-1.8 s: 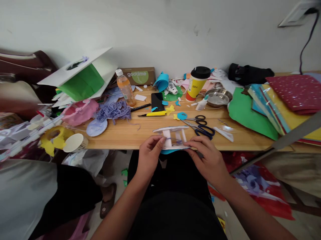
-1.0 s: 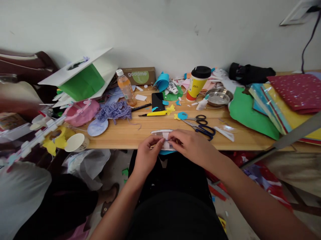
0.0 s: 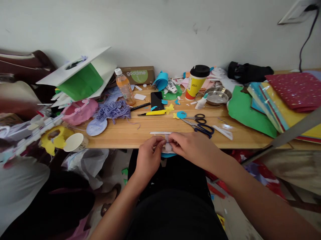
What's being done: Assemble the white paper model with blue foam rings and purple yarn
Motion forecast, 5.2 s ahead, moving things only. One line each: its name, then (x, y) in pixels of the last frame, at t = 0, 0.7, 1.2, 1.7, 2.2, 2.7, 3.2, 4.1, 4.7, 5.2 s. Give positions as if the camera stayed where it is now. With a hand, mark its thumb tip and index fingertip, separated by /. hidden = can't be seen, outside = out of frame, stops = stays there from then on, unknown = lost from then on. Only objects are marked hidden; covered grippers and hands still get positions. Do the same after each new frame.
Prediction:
white paper model with blue foam rings and purple yarn: (168, 143) (168, 144) (168, 144) (167, 145) (168, 146) (167, 144) (166, 142) (160, 152) (168, 147) (169, 125)
left hand: (164, 141)/(167, 143) (164, 141)/(165, 144) (168, 140)/(169, 142) (165, 146)/(167, 144) (162, 146)/(164, 148) (163, 152)/(162, 145) (154, 154)/(158, 150) (152, 145)/(157, 142) (159, 147)/(159, 143) (141, 132)/(134, 121)
right hand: (172, 144)/(173, 143) (173, 146)/(174, 146) (172, 144)/(172, 145) (175, 144)/(172, 145) (172, 144)/(171, 144) (170, 142)/(168, 141) (187, 141)/(185, 140) (174, 176)/(172, 168) (177, 170)/(174, 165) (175, 134)/(169, 131)

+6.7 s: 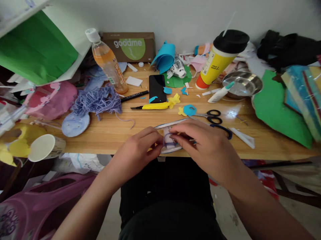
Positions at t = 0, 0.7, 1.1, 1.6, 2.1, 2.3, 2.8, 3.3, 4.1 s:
white paper model with blue foam rings and purple yarn: (171, 137) (171, 142) (175, 144) (181, 140) (184, 150) (182, 148) (179, 152) (176, 159) (182, 186)
left hand: (161, 144)/(163, 147) (170, 148)/(171, 145) (166, 150)/(169, 147) (167, 150)/(170, 146) (170, 157)/(174, 157) (171, 157)/(173, 155) (168, 161)/(178, 156) (169, 165)/(179, 160) (173, 185)/(177, 180)
right hand: (176, 135)/(168, 135) (179, 139)/(173, 133) (190, 138)/(182, 134) (198, 135)/(192, 131) (206, 142)/(203, 138) (202, 143)/(197, 140) (185, 151)/(177, 148) (183, 162)/(173, 156) (191, 192)/(182, 182)

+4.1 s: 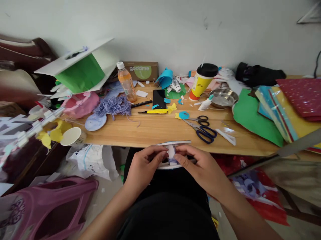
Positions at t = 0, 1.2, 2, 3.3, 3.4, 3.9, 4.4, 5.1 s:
left hand: (166, 154)/(169, 152) (166, 158)/(172, 153) (167, 159)/(173, 159) (169, 158)/(170, 158) (168, 158)/(169, 155) (170, 160)/(177, 160) (171, 159)/(175, 159) (166, 161)/(169, 161)

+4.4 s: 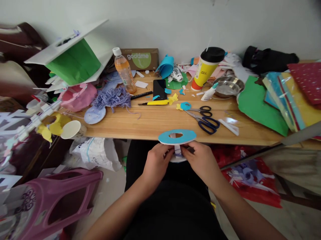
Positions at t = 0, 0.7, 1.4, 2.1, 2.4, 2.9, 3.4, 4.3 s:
left hand: (172, 150)/(177, 149) (167, 152)/(171, 152) (164, 151)/(166, 150) (166, 148)/(169, 147) (169, 152)/(171, 146) (173, 150)/(176, 143) (173, 148)/(173, 147) (173, 148)/(173, 146)
right hand: (181, 146)/(178, 147) (178, 148)/(178, 147) (175, 150)/(172, 147) (175, 149)/(170, 147) (177, 149)/(175, 149) (180, 148)/(177, 148) (179, 147)/(177, 146) (180, 146)/(180, 142)

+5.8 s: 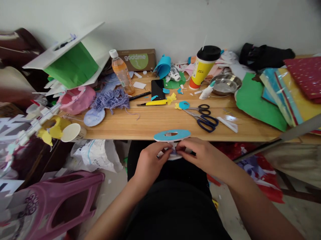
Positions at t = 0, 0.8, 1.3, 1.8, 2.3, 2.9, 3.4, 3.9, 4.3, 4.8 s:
left hand: (170, 151)/(174, 149) (166, 152)/(172, 149) (165, 153)/(171, 151) (165, 152)/(170, 151) (168, 153)/(173, 151) (165, 154)/(169, 155) (167, 153)/(171, 154) (166, 153)/(169, 154) (167, 152)/(172, 153) (167, 151)/(173, 149)
right hand: (180, 152)/(176, 152) (176, 151)/(171, 151) (178, 149)/(172, 149) (178, 150)/(174, 150) (176, 151)/(171, 151) (178, 154)/(175, 156) (177, 151)/(171, 151) (176, 154)/(173, 156) (178, 150)/(172, 148) (177, 150)/(168, 148)

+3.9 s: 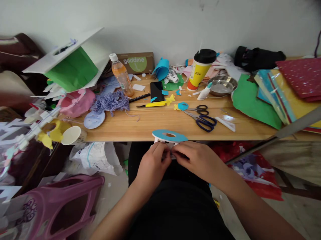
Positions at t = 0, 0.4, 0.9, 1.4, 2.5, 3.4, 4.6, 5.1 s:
right hand: (176, 154)/(174, 156) (178, 150)/(173, 149) (177, 150)/(169, 148) (177, 150)/(169, 149) (178, 152)/(169, 149) (177, 154)/(174, 153) (179, 157)/(177, 160) (183, 162)/(184, 164)

